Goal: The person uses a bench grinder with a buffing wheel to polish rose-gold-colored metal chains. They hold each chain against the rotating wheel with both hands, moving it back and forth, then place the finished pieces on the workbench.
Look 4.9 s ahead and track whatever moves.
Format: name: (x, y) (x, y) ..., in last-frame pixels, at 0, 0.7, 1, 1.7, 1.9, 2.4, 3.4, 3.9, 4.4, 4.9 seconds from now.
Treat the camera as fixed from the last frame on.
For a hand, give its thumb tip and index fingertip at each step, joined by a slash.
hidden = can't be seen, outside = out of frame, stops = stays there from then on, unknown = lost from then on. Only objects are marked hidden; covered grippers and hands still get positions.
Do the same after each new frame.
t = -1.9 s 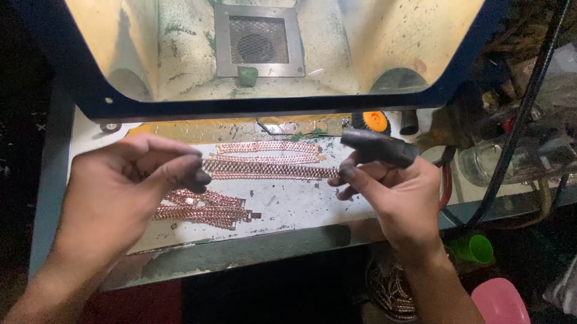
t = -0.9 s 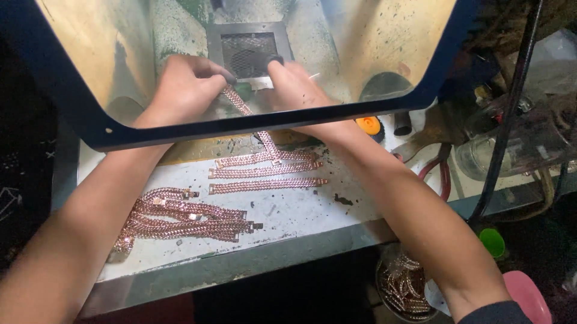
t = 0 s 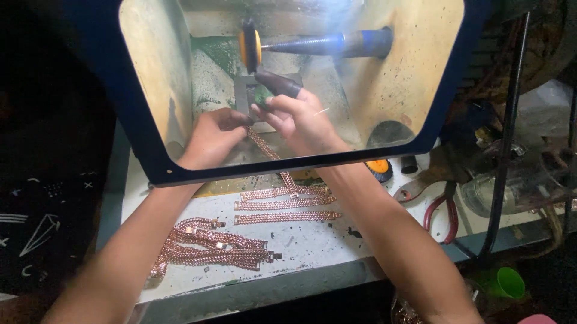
rose-gold chain bracelet: (273, 159) (274, 158) (275, 160) (275, 161) (273, 159) (268, 139) (261, 102) (254, 84) (251, 85) (252, 89)
green polishing compound block: (262, 95) (257, 80) (260, 81) (274, 87) (283, 126) hidden hidden hidden hidden hidden
left hand: (242, 131)/(252, 123) (244, 129)/(250, 122) (244, 130)/(249, 122) (249, 127)/(253, 120) (252, 130)/(256, 120) (252, 92)/(242, 78) (250, 81)/(244, 68) (246, 79)/(240, 69) (243, 75)/(242, 65) (242, 80)/(246, 67)
right hand: (264, 104)/(258, 77) (248, 88)/(277, 59) (247, 88)/(277, 56) (264, 95)/(292, 57) (274, 139)/(286, 109) (246, 101)/(247, 106) (253, 81)/(246, 84) (250, 79)/(243, 90) (246, 87)/(238, 91) (243, 93)/(239, 83)

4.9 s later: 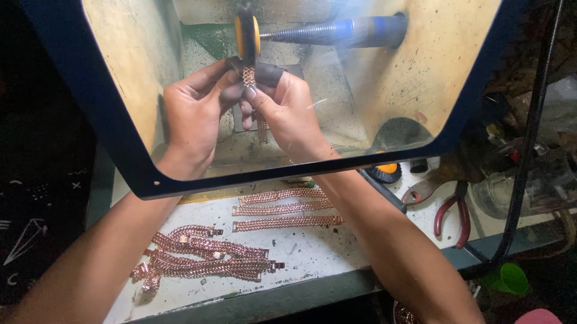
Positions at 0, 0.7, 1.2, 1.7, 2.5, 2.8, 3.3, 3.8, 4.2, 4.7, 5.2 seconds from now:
rose-gold chain bracelet: (251, 83) (251, 80) (250, 77) (249, 76) (249, 74) (250, 74) (248, 74) (249, 72) (248, 71) (244, 70) (244, 67)
left hand: (239, 73)/(244, 57) (239, 72)/(237, 55) (237, 73)/(236, 57) (237, 73)/(237, 57) (235, 70)/(233, 54) (236, 72)/(231, 54) (232, 65)/(227, 53) (234, 62)/(228, 51) (232, 62)/(225, 50) (234, 65)/(226, 50) (231, 61)/(224, 46)
right hand: (240, 88)/(235, 76) (241, 85)/(234, 73) (243, 80)/(232, 73) (245, 79)/(232, 73) (243, 83)/(233, 71) (243, 83)/(235, 71) (239, 77)/(237, 83) (240, 78)/(236, 84) (238, 67)/(233, 83) (229, 64)/(232, 87) (235, 60)/(237, 77)

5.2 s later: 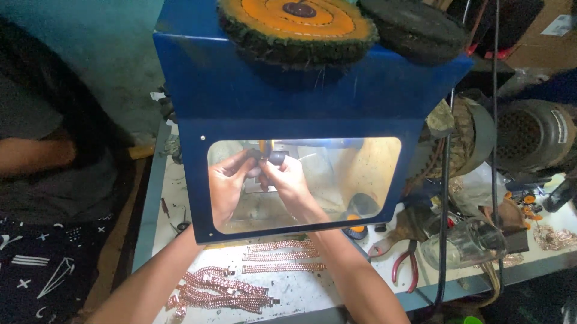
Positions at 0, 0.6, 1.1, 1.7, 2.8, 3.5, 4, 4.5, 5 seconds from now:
left hand: (255, 157)/(251, 145) (259, 158)/(254, 144) (256, 161)/(252, 149) (253, 162)/(248, 152) (255, 166)/(250, 170) (260, 171)/(253, 155) (266, 167)/(264, 160) stops
right hand: (259, 158)/(258, 167) (257, 160)/(257, 173) (261, 160)/(264, 174) (260, 165)/(260, 174) (260, 172)/(265, 185) (261, 164)/(262, 178) (267, 162)/(263, 174) stops

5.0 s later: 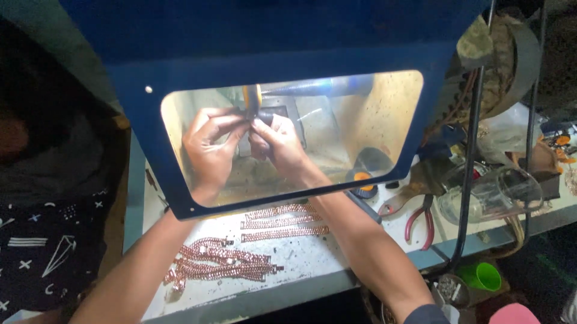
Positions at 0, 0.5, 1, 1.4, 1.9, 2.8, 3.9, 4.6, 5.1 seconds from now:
rose-gold chain bracelet: (252, 120) (256, 128) (262, 137) (263, 142) (256, 139) (262, 138) (253, 139) (262, 145) (272, 146)
left hand: (250, 120)/(243, 116) (255, 139)/(253, 134) (260, 144)/(256, 137) (259, 145)/(254, 133) (254, 141)/(249, 129) (251, 124)/(243, 112) (238, 134)/(231, 118) (254, 144)/(252, 125) (248, 132)/(243, 121)
right hand: (252, 121)/(255, 131) (255, 136)/(252, 148) (261, 147)/(265, 171) (272, 124)/(269, 123) (254, 148)/(253, 149) (253, 119)/(250, 114) (246, 133)/(241, 138) (257, 142)/(255, 146) (258, 134)/(254, 137)

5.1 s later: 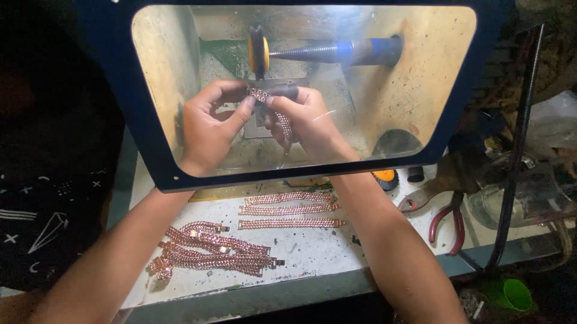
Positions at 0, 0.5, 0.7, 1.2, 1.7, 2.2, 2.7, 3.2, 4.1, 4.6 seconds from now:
rose-gold chain bracelet: (280, 117) (274, 96) (270, 92) (268, 93) (265, 95) (267, 119) (270, 109) (264, 105) (262, 94) (263, 91)
left hand: (254, 98)/(249, 86) (254, 79)/(247, 71) (250, 77)/(245, 67) (244, 79)/(239, 67) (241, 84)/(236, 71) (250, 97)/(248, 84) (256, 85)/(251, 75) (255, 82)/(255, 74) (251, 82)/(250, 75) (250, 83)/(246, 73)
right hand: (265, 101)/(260, 105) (272, 82)/(271, 89) (270, 84)/(266, 85) (264, 83)/(263, 88) (263, 94)/(262, 96) (255, 111)/(252, 109) (259, 89)/(255, 89) (247, 92)/(245, 86) (251, 94)/(244, 97) (250, 92)/(243, 97)

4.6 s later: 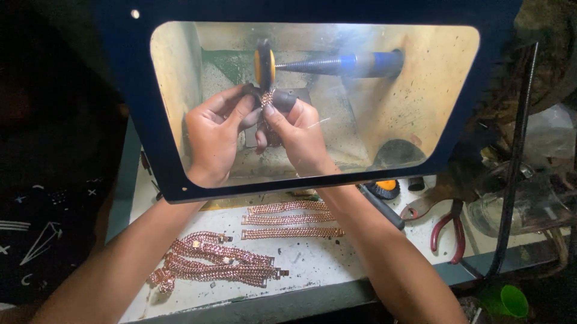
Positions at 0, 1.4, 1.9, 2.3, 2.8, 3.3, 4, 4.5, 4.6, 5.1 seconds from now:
left hand: (255, 94)/(250, 84) (251, 90)/(251, 83) (252, 91)/(252, 82) (246, 92)/(245, 84) (248, 90)/(247, 81) (249, 89)/(245, 79) (247, 90)/(245, 77) (246, 90)/(244, 78) (246, 90)/(245, 78) (241, 102)/(240, 85)

